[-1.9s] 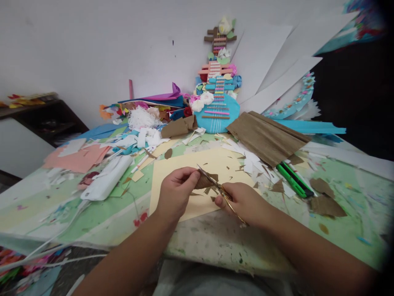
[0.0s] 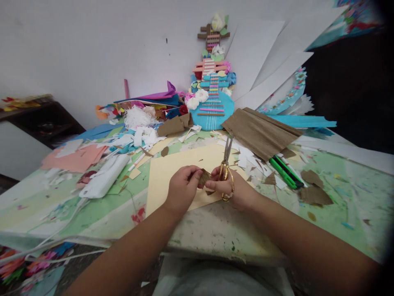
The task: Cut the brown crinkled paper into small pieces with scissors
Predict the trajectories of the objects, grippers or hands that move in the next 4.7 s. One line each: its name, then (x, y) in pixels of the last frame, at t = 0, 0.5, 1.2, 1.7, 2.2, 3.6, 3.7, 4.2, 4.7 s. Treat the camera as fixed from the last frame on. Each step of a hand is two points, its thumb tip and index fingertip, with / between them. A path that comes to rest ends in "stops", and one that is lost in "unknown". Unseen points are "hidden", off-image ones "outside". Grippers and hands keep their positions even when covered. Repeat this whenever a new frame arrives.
gold-handled scissors: (225, 167) (222, 171) (213, 189) (210, 189) (210, 190) (219, 180) (220, 173) (231, 166) (230, 165)
small brown crinkled paper piece: (204, 178) (205, 179) (194, 175) (192, 176) (194, 178) (199, 177) (199, 177) (207, 174) (206, 173)
left hand: (201, 172)/(203, 173) (200, 174)/(203, 175) (186, 168)/(190, 169) (185, 168)/(187, 168) (186, 168)/(186, 168) (194, 169)/(195, 170) (196, 169)/(196, 170) (209, 180)/(207, 183) (199, 167)/(209, 190)
right hand: (205, 184)/(213, 175) (206, 188)/(214, 181) (202, 203)/(214, 195) (199, 203)/(210, 198) (199, 199)/(208, 197) (207, 182)/(217, 190) (209, 179)/(214, 184) (212, 178)/(219, 174) (214, 177)/(219, 172)

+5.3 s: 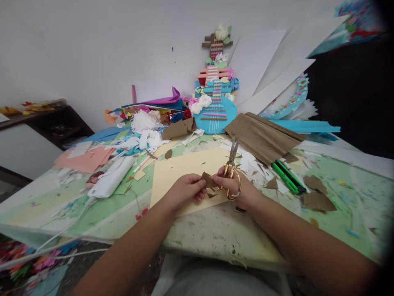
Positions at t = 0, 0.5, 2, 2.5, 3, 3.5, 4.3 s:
gold-handled scissors: (231, 169) (230, 169) (238, 169) (234, 168) (216, 186) stops
small brown crinkled paper piece: (208, 180) (210, 183) (213, 178) (206, 178) (195, 166) (198, 169) (193, 171)
left hand: (209, 182)/(207, 188) (208, 184)/(210, 182) (212, 180)/(211, 174) (208, 175)/(205, 171) (194, 165)/(187, 170) (200, 171)/(196, 165) (199, 169)/(200, 166)
right hand: (214, 178)/(219, 176) (214, 180)/(220, 176) (220, 173)/(226, 170) (218, 173)/(225, 175) (204, 190)/(218, 188) (203, 193)/(216, 188) (203, 192)/(219, 190)

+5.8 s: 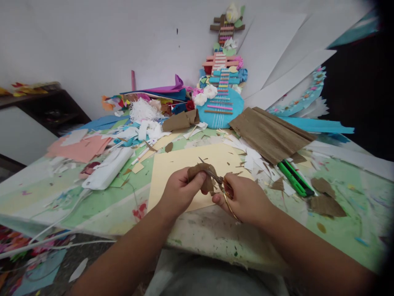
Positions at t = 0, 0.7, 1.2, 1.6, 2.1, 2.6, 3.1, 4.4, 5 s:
gold-handled scissors: (223, 190) (221, 184) (229, 179) (236, 175) (240, 174) (221, 183) (219, 184) (220, 184) (219, 188)
small brown crinkled paper piece: (204, 175) (199, 180) (207, 179) (216, 183) (209, 180) (197, 172) (197, 171) (198, 175) (199, 175)
left hand: (206, 174)/(211, 182) (202, 177)/(201, 188) (206, 178)/(209, 185) (218, 200)/(223, 174) (215, 183)/(211, 172) (207, 174)/(196, 164) (206, 173)/(197, 166) (199, 168)/(199, 166) (203, 171)/(206, 173)

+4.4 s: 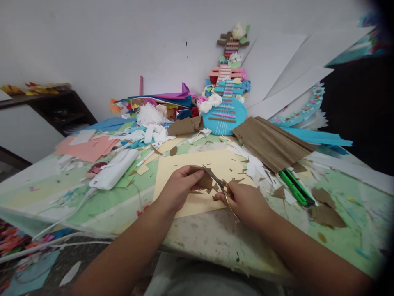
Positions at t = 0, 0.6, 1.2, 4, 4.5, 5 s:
gold-handled scissors: (223, 189) (223, 192) (221, 189) (341, 194) (319, 193) (280, 202)
pale yellow paper sheet: (202, 180) (202, 180) (202, 180) (198, 175) (175, 125) (167, 170)
left hand: (205, 173)/(204, 171) (209, 176)/(211, 177) (210, 179)/(212, 185) (166, 152)/(166, 148) (125, 154)/(127, 140) (120, 176)/(116, 165)
right hand: (216, 194)/(229, 197) (214, 200)/(227, 197) (214, 198)/(229, 200) (311, 189)/(315, 202) (298, 190)/(306, 199) (274, 202)/(282, 201)

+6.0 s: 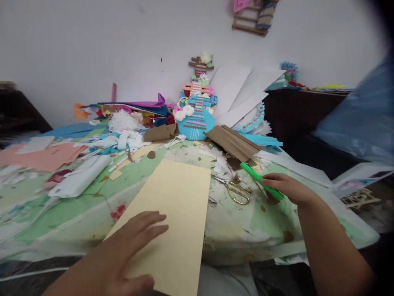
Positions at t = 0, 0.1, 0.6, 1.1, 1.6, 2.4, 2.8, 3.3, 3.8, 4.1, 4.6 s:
green and black utility knife: (260, 179) (263, 180) (231, 171) (219, 178) (198, 183) (204, 185) (201, 183) (198, 182) (198, 182) (200, 181) (219, 178)
left hand: (141, 283)/(160, 232) (161, 271)/(177, 221) (185, 291)/(198, 222) (200, 191)/(202, 192) (173, 155)/(173, 145) (181, 162)/(189, 159) (175, 162)/(184, 160) (171, 159)/(180, 160) (170, 160)/(178, 161) (172, 161)/(179, 163) (123, 141)/(128, 154)
right hand: (261, 180)/(260, 181) (265, 182)/(262, 180) (238, 184)/(239, 180) (218, 193)/(220, 188) (202, 198)/(201, 186) (206, 202)/(205, 189) (205, 196)/(204, 197) (203, 195)/(203, 198) (205, 195)/(206, 197) (207, 195)/(209, 197) (217, 189)/(220, 189)

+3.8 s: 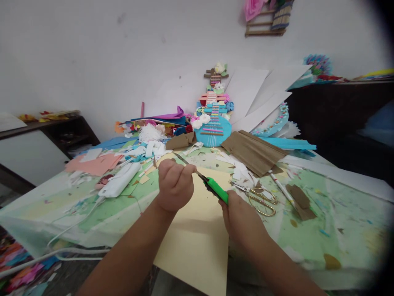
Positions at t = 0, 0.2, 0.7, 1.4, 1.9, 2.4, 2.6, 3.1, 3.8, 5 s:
green and black utility knife: (215, 188) (216, 187) (235, 186) (221, 180) (216, 189) (215, 189) (216, 190) (210, 194) (216, 205) (230, 200)
left hand: (188, 168)/(195, 168) (190, 168)/(196, 170) (150, 151)/(154, 162) (217, 182)/(220, 183) (210, 182)/(213, 186) (212, 183)/(213, 187) (210, 185)/(213, 187) (204, 182)/(207, 188) (209, 186)/(211, 193) (196, 215)/(197, 194)
right hand: (223, 202)/(224, 205) (225, 203)/(227, 205) (236, 197)/(239, 198) (218, 188)/(220, 187) (212, 176)/(211, 190) (211, 176)/(212, 193) (212, 177)/(210, 188) (207, 189)/(207, 192) (213, 208)/(209, 197) (227, 188)/(222, 196)

